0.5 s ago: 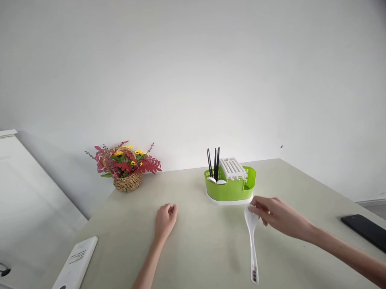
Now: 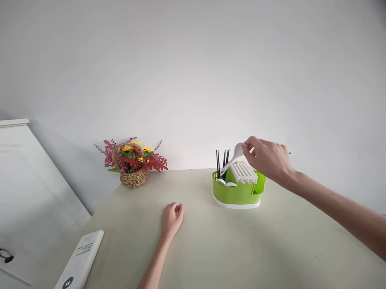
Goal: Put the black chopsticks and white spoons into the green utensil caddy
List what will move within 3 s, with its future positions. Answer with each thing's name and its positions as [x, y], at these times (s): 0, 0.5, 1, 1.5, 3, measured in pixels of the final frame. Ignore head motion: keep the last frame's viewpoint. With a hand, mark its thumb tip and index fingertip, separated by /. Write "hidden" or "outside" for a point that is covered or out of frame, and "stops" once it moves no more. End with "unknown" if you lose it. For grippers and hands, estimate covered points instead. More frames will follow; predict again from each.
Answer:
white spoon: [234, 158] [214, 171] [214, 176] stops
right hand: [244, 147]/[245, 151] [218, 169]/[219, 172] [214, 178]/[213, 175] [242, 194]/[234, 192] [283, 174]/[276, 161]

